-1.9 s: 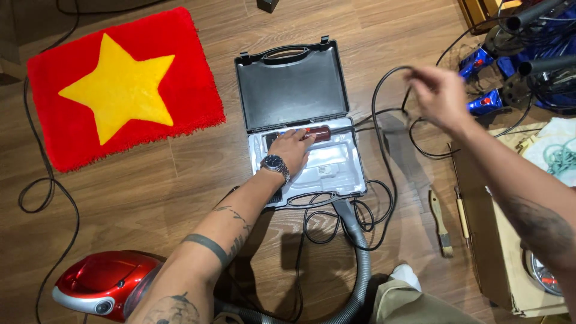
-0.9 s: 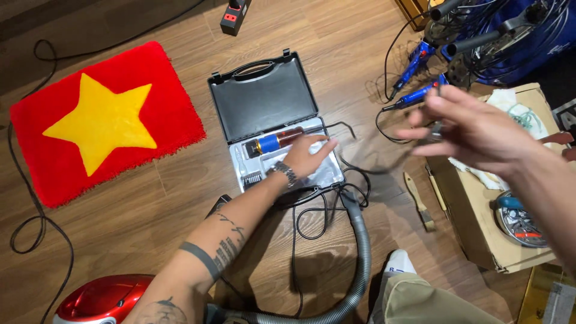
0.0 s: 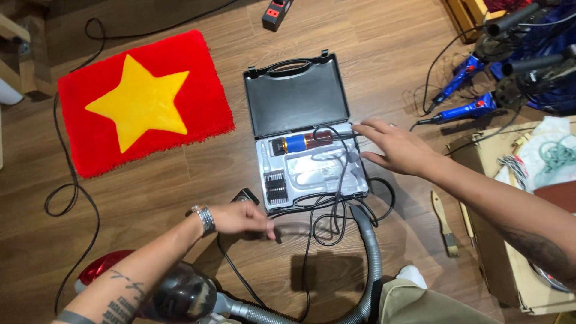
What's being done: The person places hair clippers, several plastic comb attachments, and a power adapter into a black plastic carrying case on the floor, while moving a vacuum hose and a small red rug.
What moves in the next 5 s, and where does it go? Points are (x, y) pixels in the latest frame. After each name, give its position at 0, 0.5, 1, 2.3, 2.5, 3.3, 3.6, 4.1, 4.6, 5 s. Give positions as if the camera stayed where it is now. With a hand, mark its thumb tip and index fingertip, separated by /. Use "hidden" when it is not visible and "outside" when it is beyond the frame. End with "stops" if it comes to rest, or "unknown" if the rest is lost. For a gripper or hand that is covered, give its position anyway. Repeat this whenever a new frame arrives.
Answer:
black clipper power cord: (331, 205) (333, 191) (327, 192) (326, 193) (327, 194) (328, 196) (327, 194) stops
left hand: (271, 226)/(272, 238) (310, 149)/(313, 142) (287, 150)/(294, 148) (297, 159)/(295, 155) (292, 173)/(294, 156) (288, 164)/(291, 165) (292, 167)/(291, 171) (293, 168)/(291, 170) (290, 166)/(290, 156) (284, 162)/(289, 152)
right hand: (364, 155)/(355, 127) (333, 153)/(332, 151) (329, 192)/(331, 165) (355, 165)/(347, 164) (353, 167)/(347, 166) (348, 169)/(345, 169) (343, 175)/(346, 170) (335, 149)/(332, 135) (351, 170)/(336, 163) (346, 172)/(336, 165)

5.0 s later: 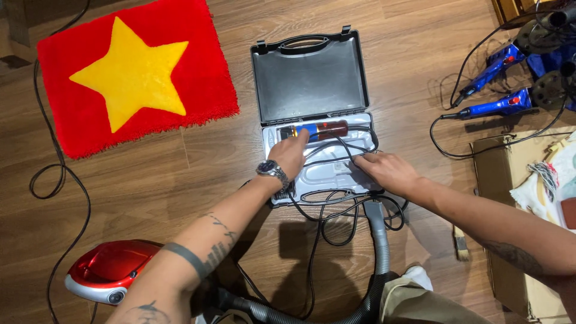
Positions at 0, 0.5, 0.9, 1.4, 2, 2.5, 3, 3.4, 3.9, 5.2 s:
black clipper power cord: (342, 187) (339, 185) (340, 178) (344, 171) (342, 165) (342, 166) (352, 171) (351, 173) (343, 181) (340, 176)
left hand: (299, 154)/(305, 143) (314, 171)/(312, 168) (316, 150)/(309, 156) (312, 142)/(317, 146) (319, 165)/(316, 165) (323, 165)/(318, 148) (313, 160)/(316, 158) (311, 162)/(314, 160) (322, 158)/(324, 147) (309, 160)/(310, 159)
right hand: (366, 166)/(354, 159) (355, 165)/(355, 161) (354, 161)/(353, 150) (328, 193)/(347, 160) (354, 159)/(349, 153) (350, 167)/(347, 164) (370, 158)/(372, 156) (369, 160)/(358, 144) (342, 158)/(335, 151) (354, 159)/(345, 159)

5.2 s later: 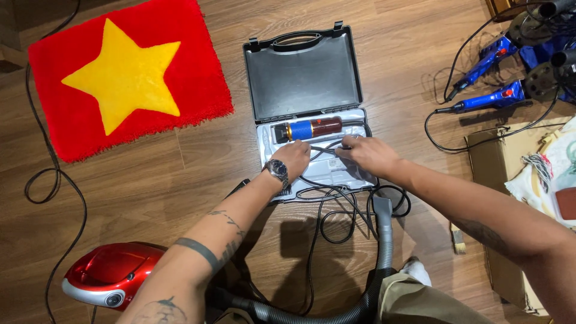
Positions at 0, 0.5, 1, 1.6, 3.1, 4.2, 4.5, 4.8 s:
black clipper power cord: (335, 171) (331, 158) (336, 153) (349, 152) (347, 154) (336, 158) (330, 160) (329, 161)
left hand: (303, 155)/(305, 154) (306, 173)/(292, 167) (313, 154)/(307, 157) (332, 173)/(326, 151) (327, 151)/(318, 159) (312, 153)/(322, 143) (306, 154)/(315, 150) (305, 158)/(304, 158)
right hand: (348, 153)/(339, 153) (344, 156)/(339, 153) (360, 152)/(350, 147) (380, 144)/(364, 133) (377, 170)/(377, 161) (361, 149)/(342, 141) (356, 153)/(335, 148) (351, 153)/(330, 147)

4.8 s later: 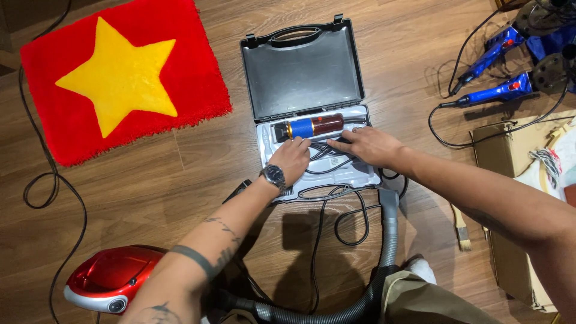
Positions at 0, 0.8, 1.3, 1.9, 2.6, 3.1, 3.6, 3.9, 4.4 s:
black clipper power cord: (329, 157) (330, 150) (334, 148) (348, 144) (345, 144) (340, 146) (333, 148) (336, 146) (338, 146)
left hand: (305, 154)/(304, 154) (312, 154)/(312, 153) (318, 162)/(326, 149) (337, 163)/(343, 144) (340, 154)/(324, 142) (315, 143)/(317, 137) (311, 148)/(327, 135) (329, 151)/(329, 152) (336, 154)/(334, 154)
right hand: (351, 148)/(330, 142) (350, 146)/(345, 144) (353, 148)/(346, 143) (408, 150)/(389, 135) (345, 131)/(350, 133) (362, 144)/(350, 132) (362, 147)/(344, 140) (358, 147)/(344, 142) (357, 149)/(345, 144)

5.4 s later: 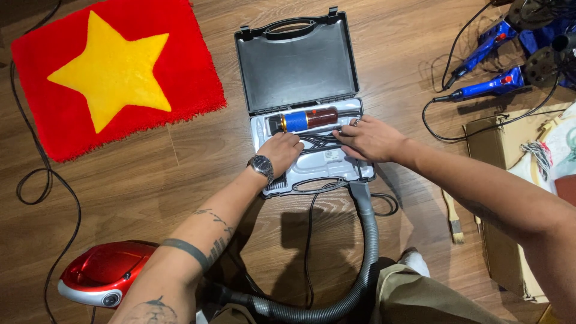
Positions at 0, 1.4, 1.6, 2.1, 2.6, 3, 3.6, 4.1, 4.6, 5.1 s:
black clipper power cord: (320, 143) (354, 141) (354, 140) (348, 140) (340, 146) (337, 147) (334, 142) (335, 135) stops
left hand: (292, 148)/(297, 148) (334, 154)/(340, 136) (334, 157)/(340, 136) (338, 156)/(339, 136) (337, 159)/(338, 137) (328, 162)/(327, 137) (320, 149)/(320, 136) (330, 131)/(324, 123) (306, 138)/(323, 119) (310, 137)/(327, 123)
right hand: (343, 149)/(337, 136) (408, 150)/(398, 146) (415, 128)/(401, 125) (386, 147)/(358, 136) (350, 145)/(355, 142) (355, 138)/(356, 139) (354, 139)/(343, 128) (355, 143)/(342, 126) (354, 149)/(345, 128) (349, 143)/(346, 131)

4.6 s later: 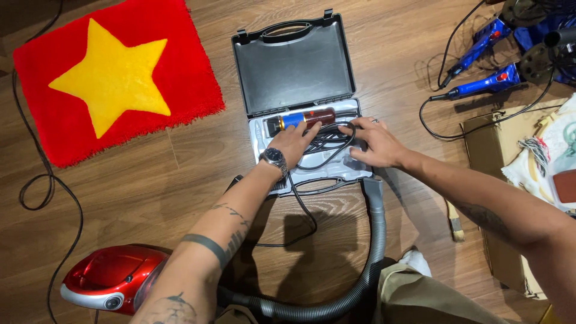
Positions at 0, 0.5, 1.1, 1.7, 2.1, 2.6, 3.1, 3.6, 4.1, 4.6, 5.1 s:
left hand: (302, 141)/(319, 121) (306, 139)/(322, 125) (304, 144)/(305, 136) (298, 158)/(295, 145) (294, 147)/(294, 147) (296, 150)/(296, 152) (302, 144)/(293, 149) (296, 147)/(291, 150) (293, 155)/(298, 152) (294, 156)/(303, 147) (295, 156)/(305, 148)
right hand: (350, 152)/(340, 130) (345, 146)/(342, 133) (341, 148)/(338, 129) (344, 142)/(339, 129) (347, 143)/(339, 131) (351, 145)/(339, 130) (358, 138)/(354, 138) (377, 121)/(370, 113) (362, 130)/(361, 116) (360, 125)/(359, 114) (355, 131)/(357, 121)

